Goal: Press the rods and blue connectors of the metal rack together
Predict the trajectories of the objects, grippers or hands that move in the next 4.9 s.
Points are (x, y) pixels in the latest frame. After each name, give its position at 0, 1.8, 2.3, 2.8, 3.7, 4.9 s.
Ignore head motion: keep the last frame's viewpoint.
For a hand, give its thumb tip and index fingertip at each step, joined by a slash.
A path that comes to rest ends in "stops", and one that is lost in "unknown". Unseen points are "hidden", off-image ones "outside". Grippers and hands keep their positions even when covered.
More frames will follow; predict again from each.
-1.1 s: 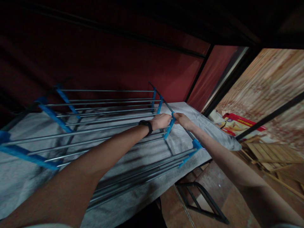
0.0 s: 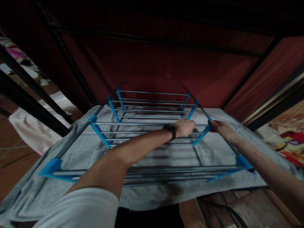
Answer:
metal rack with blue connectors: (151, 133) (147, 131) (144, 132) (151, 136) (154, 138) (156, 138)
right hand: (209, 121)/(207, 126) (210, 123)/(209, 123) (218, 131)/(215, 127) (265, 177)/(267, 165) (136, 189)/(132, 181) (124, 186)/(123, 179)

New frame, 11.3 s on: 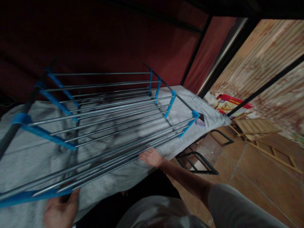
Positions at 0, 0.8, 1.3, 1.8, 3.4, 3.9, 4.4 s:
metal rack with blue connectors: (121, 118) (129, 118) (128, 118) (128, 118) (124, 118) stops
left hand: (78, 187)/(74, 190) (79, 188)/(77, 183) (78, 187)/(75, 184) (77, 189)/(71, 186) unknown
right hand: (140, 159)/(140, 155) (143, 159)/(142, 157) (149, 159)/(145, 155) unknown

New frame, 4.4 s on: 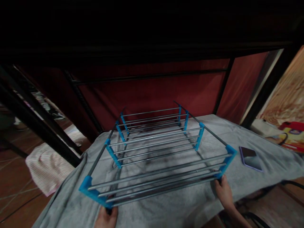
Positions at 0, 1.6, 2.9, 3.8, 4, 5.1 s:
left hand: (115, 205)/(113, 206) (118, 204)/(116, 199) (117, 207)/(116, 205) (89, 189)/(102, 185) (92, 188)/(104, 189) (87, 173)/(98, 175)
right hand: (216, 181)/(215, 176) (220, 174)/(221, 169) (214, 180)/(217, 174) (234, 154)/(222, 156) (232, 155)/(222, 158) (226, 141)/(220, 144)

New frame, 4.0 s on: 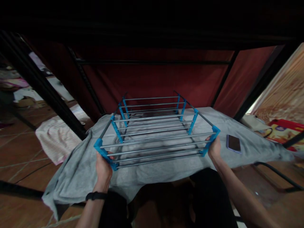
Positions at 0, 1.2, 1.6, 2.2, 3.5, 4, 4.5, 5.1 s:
left hand: (100, 151)/(110, 153) (97, 137)/(105, 141) (95, 143)/(99, 147) (94, 146)/(97, 149) (116, 160)/(113, 156) (119, 175)/(118, 171) (120, 174)/(119, 172) (121, 174)/(119, 168)
right hand: (217, 137)/(209, 140) (213, 124)/(208, 127) (219, 126)/(213, 128) (219, 129)/(214, 132) (213, 151)/(209, 150) (204, 158)/(204, 155) (204, 158)/(205, 155) (207, 156)/(207, 155)

